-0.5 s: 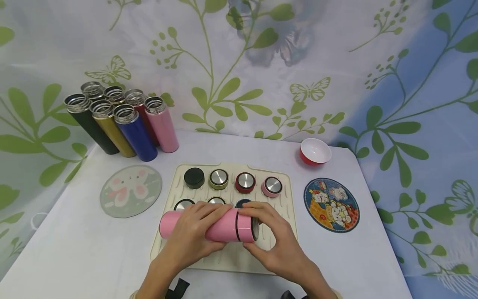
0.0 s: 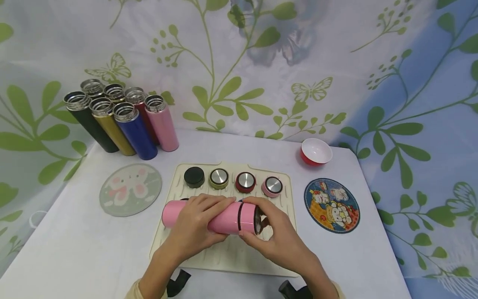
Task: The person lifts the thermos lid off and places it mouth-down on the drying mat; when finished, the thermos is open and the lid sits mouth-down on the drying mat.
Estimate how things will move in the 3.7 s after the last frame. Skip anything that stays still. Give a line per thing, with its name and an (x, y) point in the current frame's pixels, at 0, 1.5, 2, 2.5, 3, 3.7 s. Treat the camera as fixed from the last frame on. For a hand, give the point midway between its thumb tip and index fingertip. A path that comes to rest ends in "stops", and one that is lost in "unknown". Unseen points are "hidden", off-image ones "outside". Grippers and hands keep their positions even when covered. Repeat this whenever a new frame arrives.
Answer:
pink thermos body: (202, 216) (185, 187) (157, 163) (154, 143) (154, 139) (155, 138)
pink thermos lid with steel top: (250, 218) (279, 223) (292, 231) (291, 231) (286, 227) (283, 220)
left hand: (235, 218) (193, 189) (161, 158) (156, 137) (155, 132) (156, 144)
right hand: (243, 219) (272, 224) (287, 230) (287, 230) (283, 226) (283, 219)

